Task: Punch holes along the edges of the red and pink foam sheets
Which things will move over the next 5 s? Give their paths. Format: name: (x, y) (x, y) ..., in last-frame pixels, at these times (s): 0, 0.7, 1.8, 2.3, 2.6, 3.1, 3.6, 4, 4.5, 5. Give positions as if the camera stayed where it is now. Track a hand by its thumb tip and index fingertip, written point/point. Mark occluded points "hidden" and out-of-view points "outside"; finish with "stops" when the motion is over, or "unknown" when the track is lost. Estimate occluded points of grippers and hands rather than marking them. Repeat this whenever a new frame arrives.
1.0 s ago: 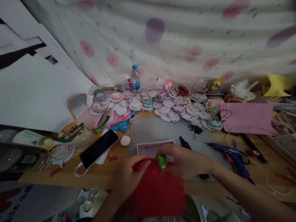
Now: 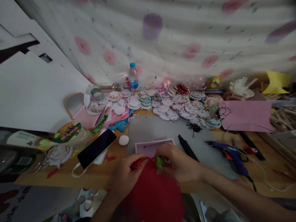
red foam sheet: (152, 193) (150, 184) (149, 179) (148, 187) (150, 190) (151, 196) (150, 183) (150, 183) (152, 180) (150, 179)
small green hole punch: (160, 162) (156, 159) (160, 148) (162, 147) (163, 146) (165, 144) (157, 157) stops
left hand: (147, 160)/(149, 159) (163, 178)/(156, 157) (145, 158)/(147, 161) (145, 169)/(148, 171) (145, 170)/(149, 170) (149, 169)/(149, 170) (145, 156)/(147, 156) (145, 156)/(147, 157) (147, 155)/(149, 156) (144, 155)/(146, 157)
right hand: (159, 172)/(160, 166) (161, 166)/(157, 163) (159, 152)/(157, 153) (163, 142)/(158, 147) (163, 146)/(158, 144) (162, 147)/(160, 143) (156, 167)/(150, 151) (157, 168)/(146, 151) (158, 169)/(153, 158) (155, 166)/(150, 159)

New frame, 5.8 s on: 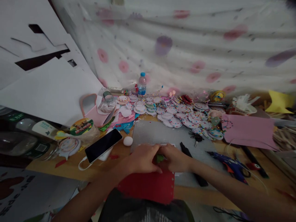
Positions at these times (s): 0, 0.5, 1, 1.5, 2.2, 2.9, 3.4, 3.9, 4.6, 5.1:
small green hole punch: (160, 158) (159, 158) (164, 150) (166, 149) (164, 150) (165, 157) (166, 159) (164, 159) (162, 160) (160, 160)
left hand: (160, 174)/(163, 150) (155, 171)/(156, 153) (150, 157)/(151, 159) (152, 159)/(151, 161) (152, 158)/(152, 160) (154, 157)/(155, 161) (155, 156)/(157, 159) (152, 156)/(155, 159) (152, 158)/(154, 160) (160, 171)/(156, 152)
right hand: (161, 165)/(156, 163) (157, 166)/(157, 161) (162, 144)/(162, 155) (165, 143)/(161, 152) (163, 156)/(161, 154) (169, 166)/(162, 160) (170, 168)/(160, 161) (168, 168)/(159, 161) (164, 172)/(160, 164) (160, 169)/(158, 164)

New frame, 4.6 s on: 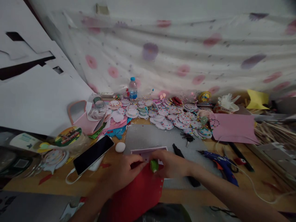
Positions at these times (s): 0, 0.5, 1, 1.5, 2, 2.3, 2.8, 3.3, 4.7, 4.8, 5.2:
red foam sheet: (138, 194) (137, 194) (137, 194) (135, 196) (136, 189) (132, 190) (139, 196) (136, 197) (135, 196) (135, 196) (132, 190)
small green hole punch: (154, 165) (152, 166) (153, 166) (152, 167) (155, 153) (156, 156) (153, 162) (152, 161) (152, 162) stops
left hand: (144, 164)/(146, 166) (152, 178)/(148, 158) (156, 183)/(152, 160) (154, 182)/(151, 163) (144, 168)/(142, 170) (143, 165)/(143, 167) (145, 166)/(146, 170) (145, 165)/(145, 168) (144, 162)/(146, 165) (144, 162)/(146, 164) (154, 180)/(150, 153)
right hand: (156, 178)/(152, 170) (152, 174)/(150, 170) (155, 171)/(148, 170) (151, 176)/(149, 171) (154, 156)/(152, 157) (155, 166)/(152, 159) (155, 171)/(146, 162) (154, 171)/(149, 161) (153, 174)/(150, 166) (153, 174)/(150, 166) (151, 173)/(151, 167)

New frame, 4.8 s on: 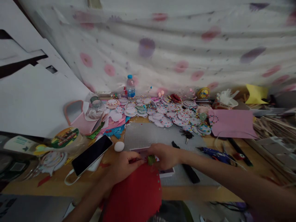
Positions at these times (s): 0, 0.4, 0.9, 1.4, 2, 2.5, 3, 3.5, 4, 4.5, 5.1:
red foam sheet: (134, 195) (131, 189) (131, 189) (128, 193) (128, 195) (130, 196) (133, 193) (131, 192) (132, 192) (129, 194) (131, 188)
small green hole punch: (151, 160) (150, 162) (151, 160) (153, 152) (156, 152) (153, 162) (153, 163) (152, 160) (152, 160) (153, 162) (154, 162)
left hand: (143, 161)/(145, 163) (153, 178)/(149, 151) (155, 177)/(154, 151) (144, 162)/(143, 166) (141, 163)/(140, 168) (143, 167)/(145, 172) (143, 165)/(145, 169) (143, 162)/(143, 168) (143, 162)/(143, 168) (143, 163)/(144, 168) (156, 180)/(152, 155)
right hand: (152, 172)/(149, 164) (150, 171)/(150, 165) (151, 168)/(149, 165) (153, 150)/(152, 157) (155, 156)/(155, 158) (154, 172)/(150, 166) (154, 175)/(149, 168) (153, 173)/(148, 162) (153, 173)/(149, 164) (153, 177)/(150, 167) (155, 171)/(153, 167)

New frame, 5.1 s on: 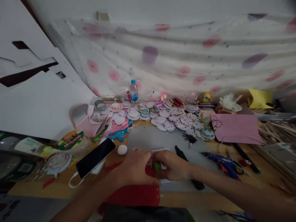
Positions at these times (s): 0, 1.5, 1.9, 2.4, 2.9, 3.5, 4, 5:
red foam sheet: (134, 192) (139, 188) (132, 178) (149, 174) (145, 184) (158, 179) (162, 179) (158, 172)
small green hole punch: (157, 166) (162, 160) (171, 147) (169, 141) (175, 138) stops
shallow white box: (155, 160) (155, 160) (155, 160) (155, 160) (136, 143) (131, 143) stops
black utility knife: (185, 159) (185, 159) (185, 159) (185, 159) (185, 159) (193, 161) (178, 142) (170, 158)
left hand: (160, 185)/(155, 158) (140, 165)/(140, 168) (127, 159)/(127, 162) (138, 160)/(139, 159) (138, 176)/(138, 177) (152, 156)/(156, 161) (159, 152)/(162, 146) (161, 159)/(161, 146)
right hand: (158, 176)/(156, 172) (164, 157)/(160, 158) (166, 150)/(167, 145) (169, 146)/(166, 139) (158, 162)/(155, 152) (188, 167)/(189, 158) (175, 148)/(173, 144) (175, 165)/(169, 152)

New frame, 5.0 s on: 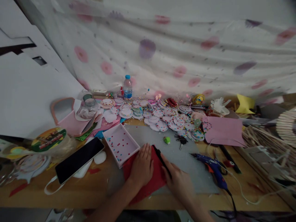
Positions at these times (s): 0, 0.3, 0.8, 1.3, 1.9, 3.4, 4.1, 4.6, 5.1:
red foam sheet: (148, 176) (148, 176) (148, 176) (148, 176) (149, 175) (144, 182) (154, 187) (170, 194) (140, 197)
shallow white box: (121, 144) (121, 144) (121, 144) (121, 144) (121, 144) (121, 145) (136, 156) (130, 160) (130, 160)
black utility knife: (162, 162) (162, 163) (176, 189) (184, 179) (192, 167) stops
thin red foam strip: hidden hidden hidden (163, 165) (163, 165) (236, 176) (241, 188) stops
left hand: (152, 161)/(153, 147) (152, 161)/(153, 147) (152, 159)/(152, 146) (153, 163)/(155, 149) (152, 181)/(153, 161) (117, 166)/(123, 156) (152, 170)/(153, 173) (126, 156)/(150, 165) (135, 171)/(132, 175)
right hand: (166, 167)/(161, 154) (165, 171)/(160, 157) (186, 208)/(175, 184) unknown

